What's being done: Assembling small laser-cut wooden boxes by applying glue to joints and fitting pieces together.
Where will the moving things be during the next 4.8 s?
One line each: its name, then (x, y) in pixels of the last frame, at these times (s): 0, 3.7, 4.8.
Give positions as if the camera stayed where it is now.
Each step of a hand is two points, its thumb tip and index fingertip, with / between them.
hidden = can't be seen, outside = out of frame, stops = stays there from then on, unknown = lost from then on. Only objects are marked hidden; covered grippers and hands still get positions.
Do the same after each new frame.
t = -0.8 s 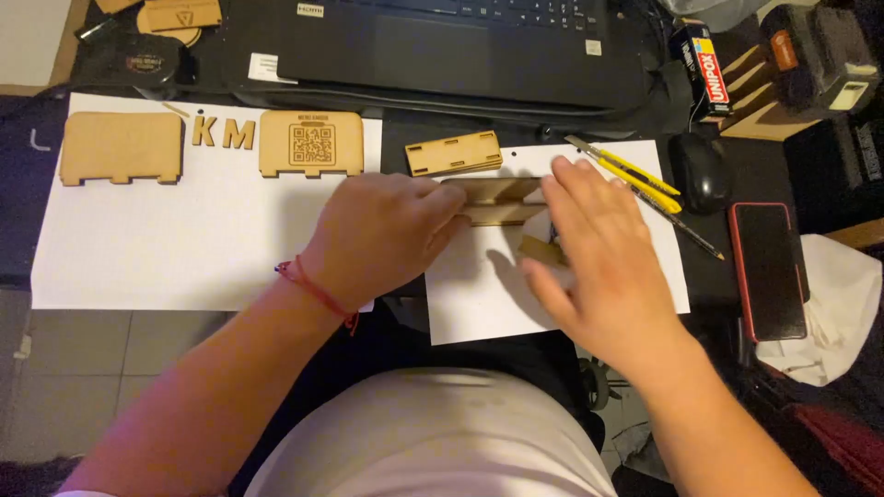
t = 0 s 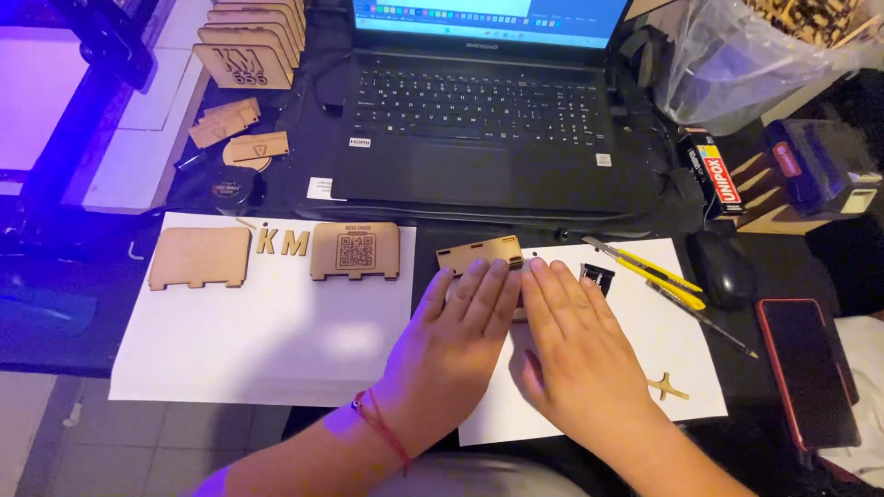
wooden holder with two upright panels: (519, 301) (484, 293) (515, 305)
smartphone in red case: (807, 373) (811, 322) (806, 324)
right hand: (529, 356)/(526, 277) (795, 355)/(862, 337) (536, 355)/(527, 268)

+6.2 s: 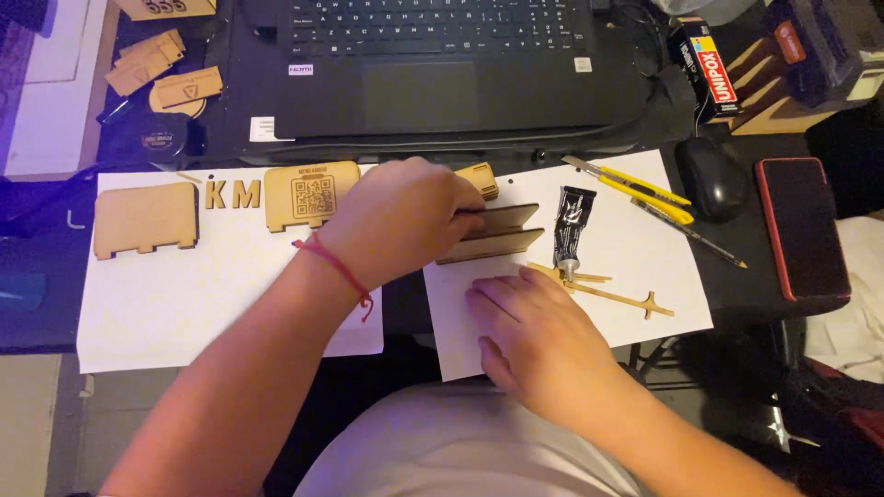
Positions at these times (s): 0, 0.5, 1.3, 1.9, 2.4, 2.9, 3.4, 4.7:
wooden holder with two upright panels: (490, 232) (467, 207) (464, 261) stops
left hand: (473, 218)/(460, 228) (447, 188)/(426, 207) (450, 255)/(467, 216) (460, 263)/(482, 222) (466, 267)/(485, 227) (467, 269)/(485, 226) (467, 269)/(485, 224) (433, 266)/(457, 229)
right hand: (491, 347)/(471, 302) (495, 343)/(470, 301) (523, 284)/(493, 255) (475, 283)/(480, 260) (482, 281)/(490, 263) (482, 281)/(490, 265) (481, 281)/(489, 266) (531, 360)/(523, 343)

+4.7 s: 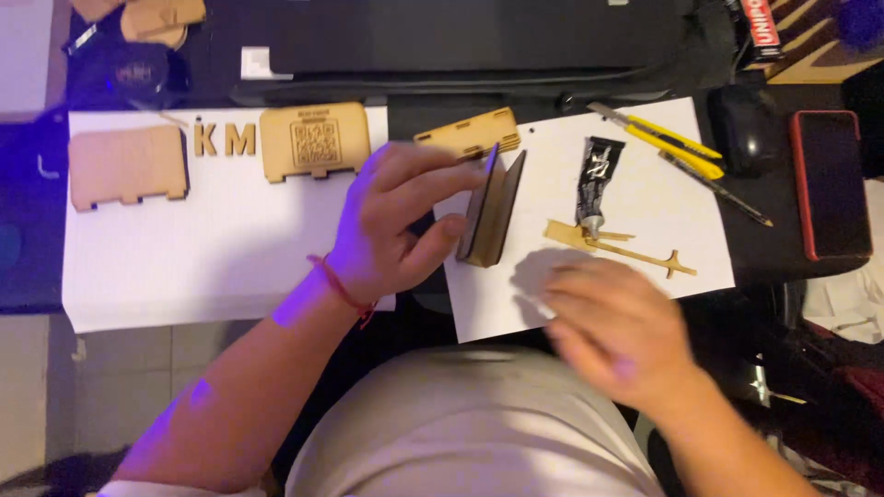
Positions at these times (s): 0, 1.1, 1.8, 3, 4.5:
wooden holder with two upright panels: (493, 207) (465, 248) outside outside outside
left hand: (460, 219)/(484, 179) (403, 230)/(397, 255) unknown
right hand: (558, 322)/(549, 304) (542, 293)/(584, 202) unknown

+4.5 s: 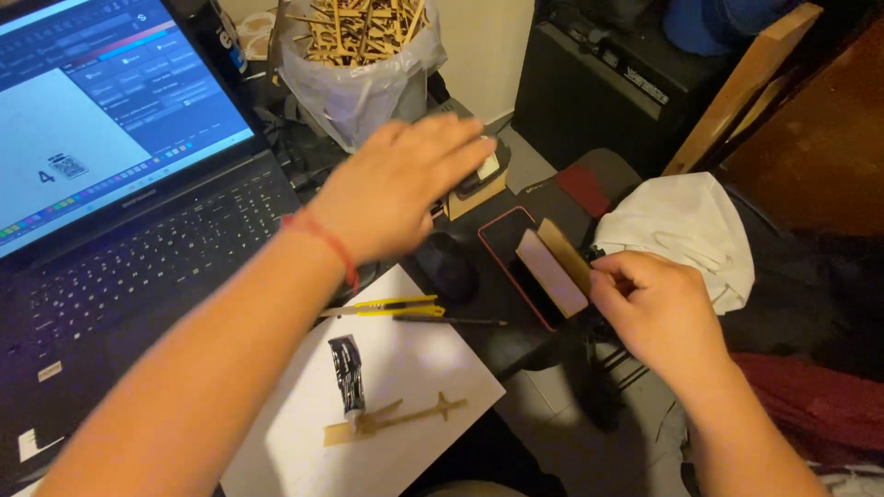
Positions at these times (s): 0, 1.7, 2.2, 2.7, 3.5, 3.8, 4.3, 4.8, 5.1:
wooden holder with two upright panels: (557, 269) hidden (542, 297) stops
wooden holder with two upright panels: (477, 195) (477, 195) (477, 195) (479, 185) outside outside outside outside outside
black power tool battery: (472, 163) outside outside outside stops
left hand: (417, 209)/(492, 152) outside outside/(177, 493) outside outside/(136, 463) outside outside unknown

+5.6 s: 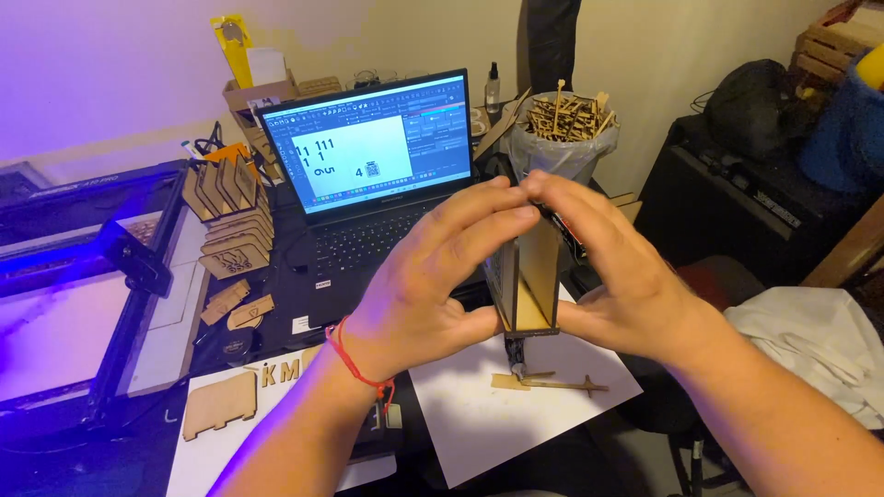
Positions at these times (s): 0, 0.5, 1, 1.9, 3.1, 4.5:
wooden holder with two upright panels: (525, 279) (513, 165) (402, 45) (440, 41) (439, 56) (432, 59)
left hand: (518, 289)/(527, 218) (520, 254)/(426, 83) (406, 140)/outside (452, 131)/outside (451, 145)/outside (439, 148)/outside
right hand: (522, 302)/(546, 190) (512, 208)/(537, 84) (432, 198)/(478, 60) (412, 181)/(435, 54) (415, 191)/(433, 72) (410, 194)/(445, 67)

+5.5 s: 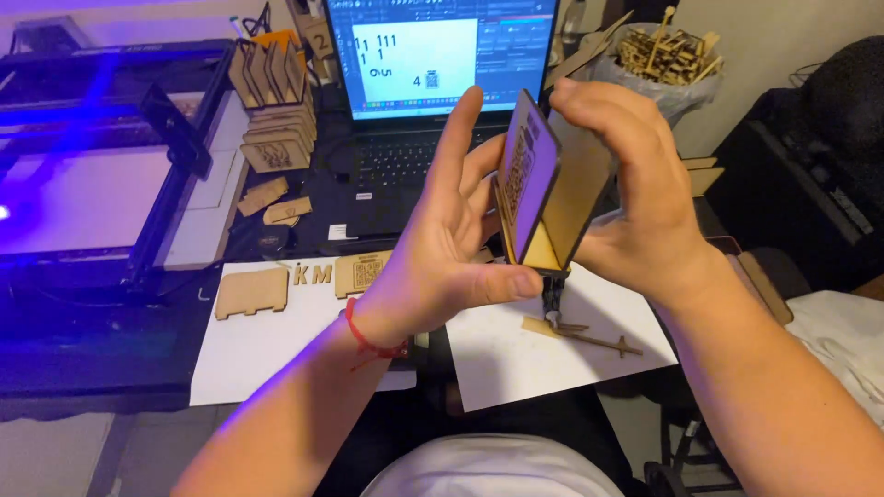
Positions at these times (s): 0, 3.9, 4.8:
wooden holder with two upright panels: (550, 186) hidden (307, 81)
wooden holder with two upright panels: (703, 175) (681, 176) (711, 222)
left hand: (539, 281)/(469, 91) (271, 298)/(275, 279) (638, 282)/(708, 187)
right hand: (512, 217)/(569, 109) (703, 179)/(694, 173) (729, 220)/(700, 171)

